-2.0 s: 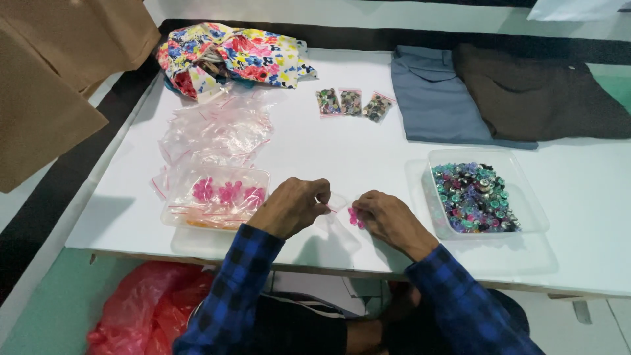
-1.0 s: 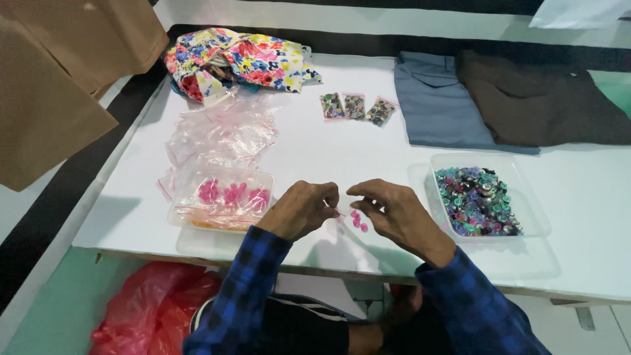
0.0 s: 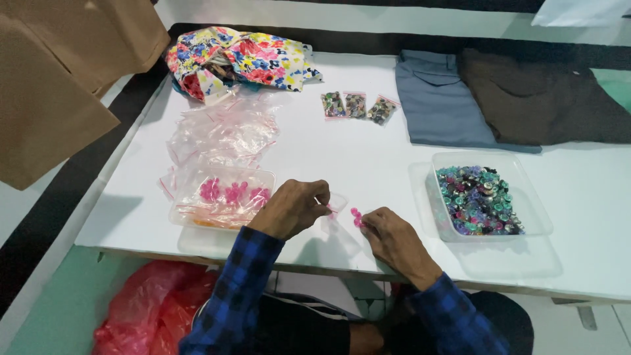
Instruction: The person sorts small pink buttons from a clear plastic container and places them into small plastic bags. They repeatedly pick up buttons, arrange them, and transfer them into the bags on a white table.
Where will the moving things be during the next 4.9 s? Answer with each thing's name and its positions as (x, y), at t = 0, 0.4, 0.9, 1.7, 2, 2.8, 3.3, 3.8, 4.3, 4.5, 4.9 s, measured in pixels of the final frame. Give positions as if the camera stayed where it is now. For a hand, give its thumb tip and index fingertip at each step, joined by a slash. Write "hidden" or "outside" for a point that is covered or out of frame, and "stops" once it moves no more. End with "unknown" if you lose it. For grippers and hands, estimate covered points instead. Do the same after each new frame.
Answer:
small clear zip bag: (333, 209) (340, 214) (331, 212) (331, 211) (331, 212) (336, 210) (347, 218) (342, 202) (252, 182) (241, 187) (249, 193)
bunch of pink buttons: (357, 217) (357, 217) (355, 215) (363, 208) (365, 205) hidden hidden hidden hidden hidden hidden
left hand: (326, 212)/(324, 203) (333, 213)/(332, 205) (322, 212)/(319, 205) (325, 213)/(321, 206) (324, 212)/(321, 205) (331, 210)/(325, 205) (347, 210)/(334, 204) (330, 196)/(319, 201) (242, 204)/(232, 216) (230, 204)/(223, 219) (237, 200)/(213, 196)
right hand: (363, 229)/(361, 222) (359, 205)/(357, 196) (349, 224)/(349, 205) (366, 220)/(362, 213) (363, 210)/(360, 199) (333, 223)/(338, 170) (357, 214)/(342, 169) (347, 211)/(344, 199) (252, 170)/(251, 158) (237, 168)/(239, 162) (243, 175)/(236, 170)

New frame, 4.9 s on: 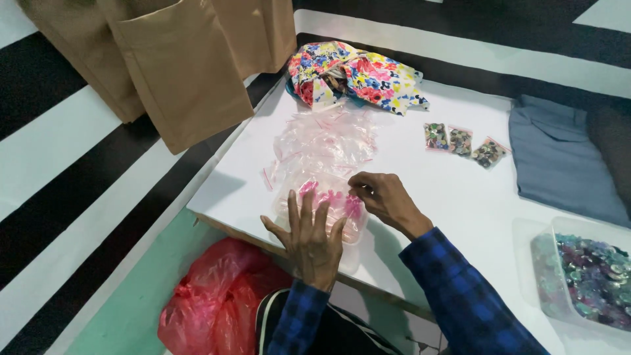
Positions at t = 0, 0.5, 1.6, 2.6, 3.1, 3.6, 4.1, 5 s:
small clear zip bag: (350, 208) (350, 211) (354, 207) (357, 219) stops
left hand: (347, 214)/(326, 205) (354, 224)/(345, 227) (352, 226)/(349, 220) (578, 265)/(584, 269) (573, 257)/(572, 259) (584, 256)/(591, 252) (591, 260)/(598, 256) (457, 250)/(454, 245)
right hand: (352, 190)/(346, 184) (352, 217)/(355, 207) (363, 216)/(366, 206) (610, 273)/(602, 259) (610, 269)/(609, 257) outside outside (464, 252)/(464, 247)

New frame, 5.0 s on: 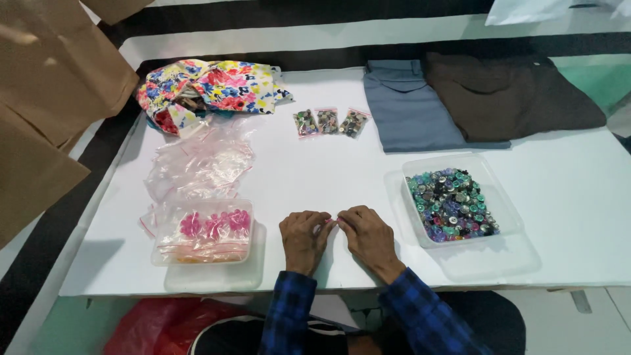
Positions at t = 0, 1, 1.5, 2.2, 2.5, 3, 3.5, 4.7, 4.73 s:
left hand: (333, 222)/(330, 219) (333, 227)/(330, 220) (342, 222)/(338, 212) (433, 218)/(436, 204) (441, 215)/(445, 207) (444, 209)/(444, 208) (443, 207)/(445, 204) (445, 212)/(445, 203) (446, 212)/(446, 204)
right hand: (339, 221)/(339, 217) (343, 225)/(337, 215) (419, 226)/(415, 211) (449, 202)/(442, 193) (454, 210)/(450, 199) (462, 212)/(442, 211) (458, 222)/(451, 216) (451, 206)/(447, 208) (452, 206)/(447, 207)

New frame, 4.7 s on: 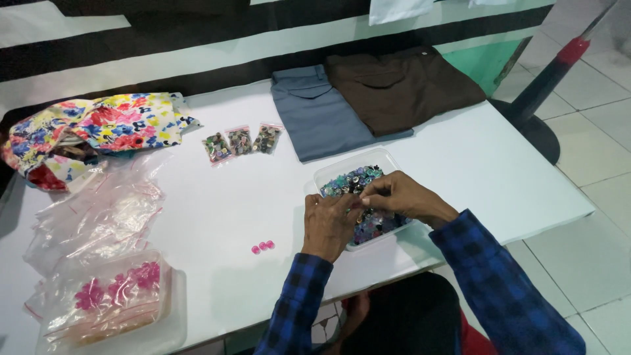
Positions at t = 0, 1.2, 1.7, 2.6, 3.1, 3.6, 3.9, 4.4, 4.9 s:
bunch of pink buttons: (359, 202) hidden (361, 200) (269, 260) (269, 258) stops
left hand: (360, 210)/(358, 202) (357, 211)/(359, 204) (360, 205)/(359, 200) (264, 267)/(261, 262) (263, 266)/(254, 252) (265, 265)/(260, 250) (266, 267)/(260, 248) (294, 250)/(290, 244) (357, 226)/(361, 224)
right hand: (362, 204)/(360, 206) (366, 208)/(377, 200) (364, 203)/(358, 191) (272, 264)/(268, 255) (270, 261)/(267, 240) (273, 259)/(263, 240) (277, 259)/(264, 240) (361, 217)/(358, 209) (374, 229)/(375, 227)

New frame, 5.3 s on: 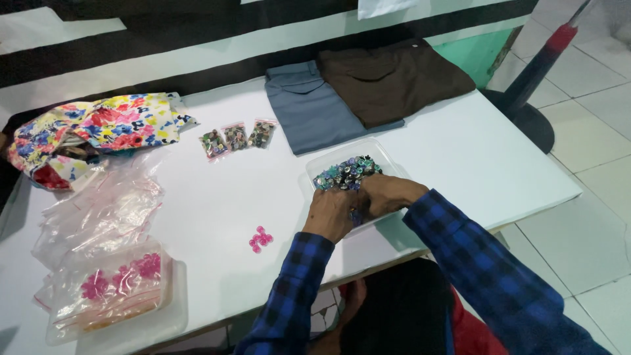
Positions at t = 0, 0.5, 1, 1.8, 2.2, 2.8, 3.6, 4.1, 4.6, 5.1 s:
left hand: (346, 212)/(353, 209) (362, 215)/(357, 211) (360, 219)/(355, 215) (351, 205)/(355, 200) (355, 207)/(355, 190) (353, 212)/(355, 195) (359, 184)/(352, 181) (249, 245)/(248, 247) (248, 250)/(247, 248) (242, 256)/(244, 255)
right hand: (372, 214)/(371, 211) (369, 195)/(367, 194) (372, 196)/(367, 198) (373, 197)/(365, 191) (368, 199)/(357, 195) (384, 202)/(381, 199) (362, 189)/(350, 178) (277, 254)/(274, 229) (259, 257)/(257, 229) (263, 256)/(253, 233)

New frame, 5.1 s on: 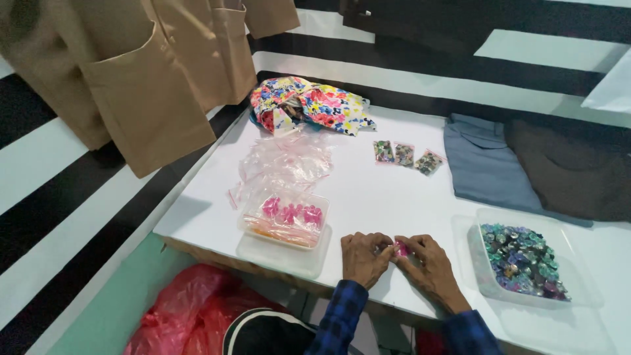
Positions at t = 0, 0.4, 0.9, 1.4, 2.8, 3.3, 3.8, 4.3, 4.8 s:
small clear zip bag: hidden hidden hidden hidden (404, 234) (443, 242) (429, 258) (424, 252) (430, 259)
left hand: (395, 248)/(392, 248) (395, 248)/(391, 245) (384, 241)/(387, 232) (368, 237)/(374, 227) (396, 234)/(399, 225) (429, 250)/(425, 255) (427, 271)/(432, 265) (419, 260)/(422, 261) (433, 282)/(437, 270)
right hand: (396, 259)/(397, 236) (396, 260)/(397, 236) (404, 247)/(402, 236) (346, 169)/(349, 162) (440, 204)/(428, 209) (463, 256)/(469, 244) (441, 264)/(439, 253) (450, 292)/(431, 263) (444, 282)/(443, 265)

